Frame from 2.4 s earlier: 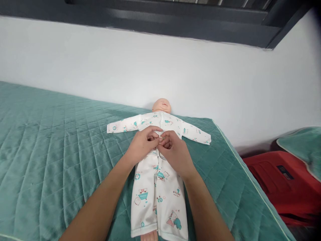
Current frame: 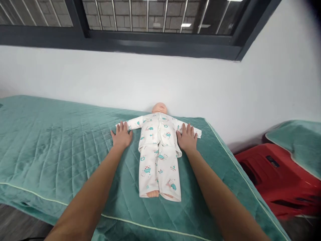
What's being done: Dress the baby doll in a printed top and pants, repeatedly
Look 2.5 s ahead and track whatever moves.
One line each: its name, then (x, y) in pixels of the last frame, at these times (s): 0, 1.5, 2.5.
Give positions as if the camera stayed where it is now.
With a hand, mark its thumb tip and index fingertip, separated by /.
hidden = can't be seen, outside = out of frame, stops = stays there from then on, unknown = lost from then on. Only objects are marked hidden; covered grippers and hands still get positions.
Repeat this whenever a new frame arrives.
left hand: (131, 131)/(126, 122) (115, 131)/(117, 123) (117, 133)/(116, 131)
right hand: (178, 131)/(183, 124) (191, 137)/(199, 132) (178, 156)/(176, 157)

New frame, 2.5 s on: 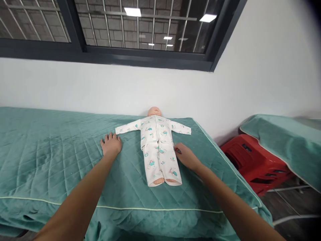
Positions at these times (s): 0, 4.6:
right hand: (176, 149)/(174, 150) (184, 152)/(182, 142)

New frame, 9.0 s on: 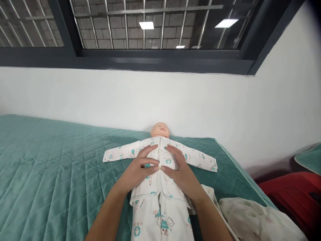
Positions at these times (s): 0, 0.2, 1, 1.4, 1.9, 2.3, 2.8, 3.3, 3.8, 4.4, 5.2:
white printed baby top: (160, 163) (159, 165) (159, 163) (158, 162) (185, 169) (187, 169) (133, 180) (132, 171) (131, 169) (134, 171) (140, 170)
baby doll: (160, 144) (160, 144) (160, 144) (160, 144) (160, 144) (160, 144) (160, 144) (160, 144) (159, 142) (160, 142) (169, 145)
left hand: (159, 166)/(161, 167) (159, 167)/(161, 166) (160, 171)/(160, 167) (159, 168)/(157, 168) (141, 149)/(138, 151) (125, 150)/(125, 149) (137, 145)/(136, 144) (128, 143)/(128, 143) (130, 143)/(129, 144) (126, 143)/(128, 142) (124, 149)/(126, 148)
right hand: (162, 165)/(165, 148) (162, 165)/(165, 148) (161, 167)/(163, 149) (160, 167)/(160, 163) unknown

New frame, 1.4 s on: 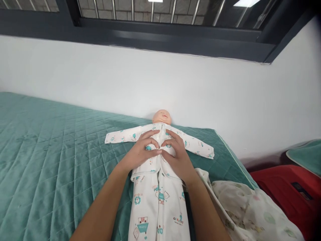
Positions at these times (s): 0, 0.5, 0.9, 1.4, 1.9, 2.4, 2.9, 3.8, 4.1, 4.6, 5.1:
white printed baby top: (160, 146) (185, 154) (187, 155) (134, 161) (134, 153) (133, 152) (135, 153) (141, 153) (137, 153) (135, 153) (131, 154)
baby doll: (161, 131) (161, 131) (161, 131) (161, 131) (161, 131) (161, 129) (162, 128) (171, 132) (166, 132) stops
left hand: (161, 151)/(159, 151) (144, 133)/(141, 135) (128, 133)/(127, 132) (140, 130)/(139, 129) (131, 128)/(131, 127) (132, 128)/(131, 129) (129, 128)/(131, 127) (127, 133)/(128, 132) (131, 134)/(129, 126) (129, 135)/(130, 129) (129, 136)/(130, 130)

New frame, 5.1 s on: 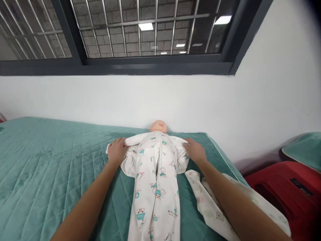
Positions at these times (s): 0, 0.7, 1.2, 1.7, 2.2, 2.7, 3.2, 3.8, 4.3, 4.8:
white printed baby top: (129, 161) (184, 160) (184, 156) (183, 159) (183, 158) (184, 160) (182, 160) (181, 159) (185, 160) (120, 161)
baby doll: (158, 137) (157, 137) (151, 136) (152, 136) (148, 136) (150, 137) (147, 136) (145, 134) (146, 136) (147, 137)
left hand: (126, 144)/(127, 139) (175, 143)/(175, 143) (171, 143)/(172, 139) (175, 146)/(176, 145) (173, 144)/(173, 139) (179, 146)/(178, 142) (178, 144)/(175, 137) (173, 137)/(173, 133) (178, 143)/(174, 135) (173, 143)/(170, 138)
right hand: (186, 143)/(184, 140) (182, 143)/(181, 142) (187, 143)/(185, 141) (184, 143)/(184, 145) (188, 142)/(188, 145) (186, 142)/(187, 144) (188, 142)/(187, 143) (187, 140)/(186, 140) (190, 141)/(186, 139) (194, 139)/(191, 137)

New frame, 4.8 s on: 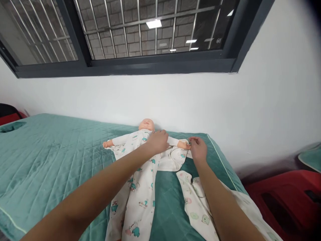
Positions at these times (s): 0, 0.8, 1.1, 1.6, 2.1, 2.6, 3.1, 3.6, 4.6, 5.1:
white printed baby pants: (136, 191) (136, 191) (136, 191) (136, 191) (136, 191) (136, 191) (136, 191) (136, 191) (124, 169) (124, 170)
left hand: (168, 142)/(165, 137) (137, 134)/(139, 130) (140, 136)/(141, 130) (139, 137)/(141, 132) (126, 139)/(126, 126) (127, 142)/(130, 128) (128, 140)/(131, 129) (128, 136)/(127, 127) (139, 139)/(141, 130) (139, 137)/(141, 136)
right hand: (191, 139)/(188, 137) (172, 141)/(171, 136) (169, 141)/(167, 135) (143, 141)/(150, 131) (145, 135)/(151, 131) (145, 135)/(151, 130) (145, 135)/(151, 131) (143, 137)/(151, 129) (140, 140)/(148, 132) (140, 140)/(146, 134)

